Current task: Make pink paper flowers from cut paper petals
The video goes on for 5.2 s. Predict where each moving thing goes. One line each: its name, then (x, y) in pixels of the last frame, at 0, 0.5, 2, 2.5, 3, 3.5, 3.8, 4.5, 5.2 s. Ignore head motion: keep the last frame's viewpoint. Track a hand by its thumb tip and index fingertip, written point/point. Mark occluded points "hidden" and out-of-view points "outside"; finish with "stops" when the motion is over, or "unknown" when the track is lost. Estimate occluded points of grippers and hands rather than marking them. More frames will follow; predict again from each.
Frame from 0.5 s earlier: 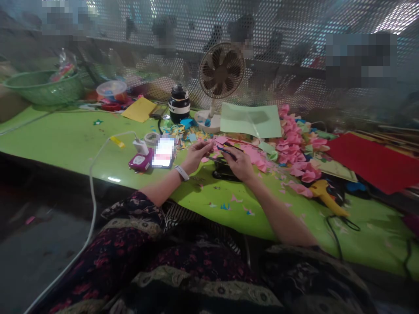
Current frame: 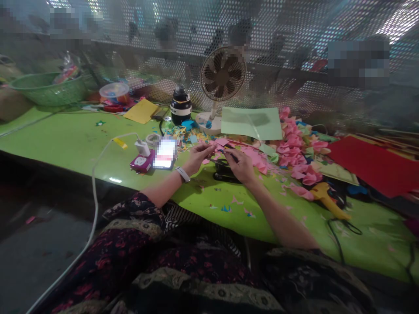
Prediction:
pink paper flower piece: (216, 149) (215, 149) (216, 149) (217, 149) (216, 149) (207, 143) (208, 144) (217, 149) (202, 150)
left hand: (216, 146)/(212, 151) (216, 145)/(210, 152) (216, 146)/(211, 152) (217, 147)/(213, 150) (217, 147)/(212, 149) (210, 139)/(205, 143) (210, 142)/(207, 142) (220, 155)/(219, 156) (207, 154)/(202, 153)
right hand: (224, 154)/(220, 152) (222, 155)/(219, 152) (222, 155)/(219, 153) (223, 154)/(219, 155) (220, 157)/(217, 156) (225, 153)/(223, 159) (233, 155)/(232, 155) (220, 153)/(217, 154) (229, 152)/(225, 153)

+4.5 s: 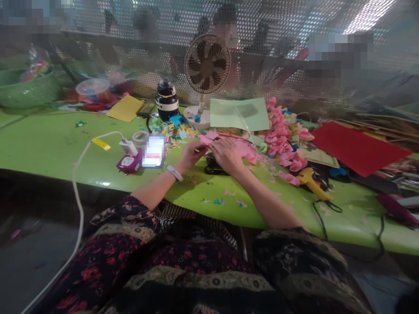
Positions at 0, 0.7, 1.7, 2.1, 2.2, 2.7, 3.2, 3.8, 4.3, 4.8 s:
pink paper flower piece: (206, 143) (192, 144) (192, 148) (196, 148) (196, 148) (214, 148) (214, 149) (208, 139) (203, 140) (203, 139)
left hand: (210, 149)/(209, 149) (198, 148)/(193, 148) (196, 150)/(194, 150) (199, 148)/(199, 148) (200, 149)/(200, 149) (216, 155)/(216, 149) (220, 157)/(219, 145) (206, 139)/(203, 137) (200, 136)/(196, 135) (200, 136)/(198, 136)
right hand: (210, 147)/(208, 147) (219, 144)/(215, 146) (252, 139)/(249, 139) (249, 155)/(248, 158) (249, 155)/(248, 159) (221, 147)/(220, 148) (216, 148)/(215, 147) (216, 145)/(214, 146) (207, 147)/(204, 149) (208, 144)/(209, 147)

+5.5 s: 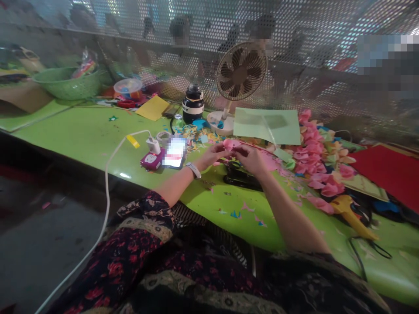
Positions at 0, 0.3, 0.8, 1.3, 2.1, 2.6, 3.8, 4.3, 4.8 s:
pink paper flower piece: (229, 147) (233, 148) (233, 148) (234, 150) (234, 155) (235, 154) (234, 154) (236, 149) (237, 147)
left hand: (234, 152)/(233, 151) (236, 154)/(235, 154) (232, 152)/(234, 151) (231, 152)/(230, 152) (233, 156)/(234, 158) (232, 160)/(229, 163) (231, 159)/(232, 160) (228, 145)/(228, 147) (216, 153)/(218, 151)
right hand: (232, 153)/(230, 153) (237, 155)/(233, 154) (240, 156)/(235, 154) (239, 155)/(234, 151) (237, 158)/(236, 145) (238, 158)/(235, 144) (239, 159)/(234, 147) (245, 156)/(241, 142) (246, 155)/(245, 147)

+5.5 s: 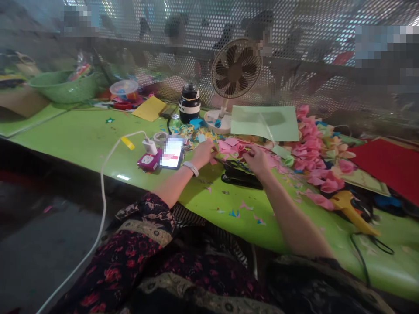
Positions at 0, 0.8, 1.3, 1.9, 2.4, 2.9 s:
pink paper flower piece: (228, 147) (233, 147) (222, 137) (217, 135) (215, 134) (217, 138)
left hand: (216, 152)/(216, 153) (233, 156)/(231, 154) (220, 138)/(214, 140) (216, 135)/(210, 135) (214, 135)/(209, 136) (215, 141)/(210, 139)
right hand: (242, 155)/(240, 148) (234, 150)/(235, 151) (252, 150)/(252, 150) (292, 143)/(291, 144) (247, 168)/(246, 165) (242, 182)/(241, 178)

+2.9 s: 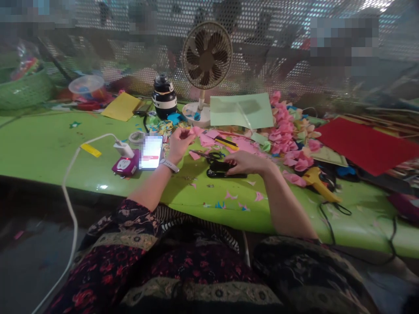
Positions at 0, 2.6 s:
yellow hot glue gun: (319, 184) (326, 144)
black stapler: (227, 170) (262, 167)
right hand: (224, 173)/(224, 169) (299, 148)/(301, 143)

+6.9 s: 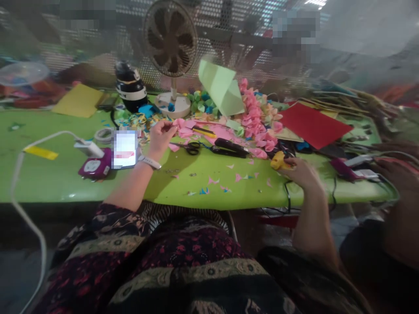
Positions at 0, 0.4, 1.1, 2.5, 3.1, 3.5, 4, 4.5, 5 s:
pink paper flower piece: (179, 125) (172, 116) (173, 118) (191, 133) stops
black stapler: (230, 148) (213, 150) (215, 145) stops
left hand: (180, 125)/(173, 127) (169, 116)/(165, 120) (171, 117)/(168, 122) (191, 138)/(185, 134) stops
right hand: (278, 169)/(282, 162) (207, 141)/(203, 142) (185, 142)/(184, 141) (192, 135)/(194, 136) (193, 134)/(194, 136) (195, 135)/(195, 137) (196, 134)/(195, 136) (195, 135)/(195, 136) (195, 131)/(197, 133)

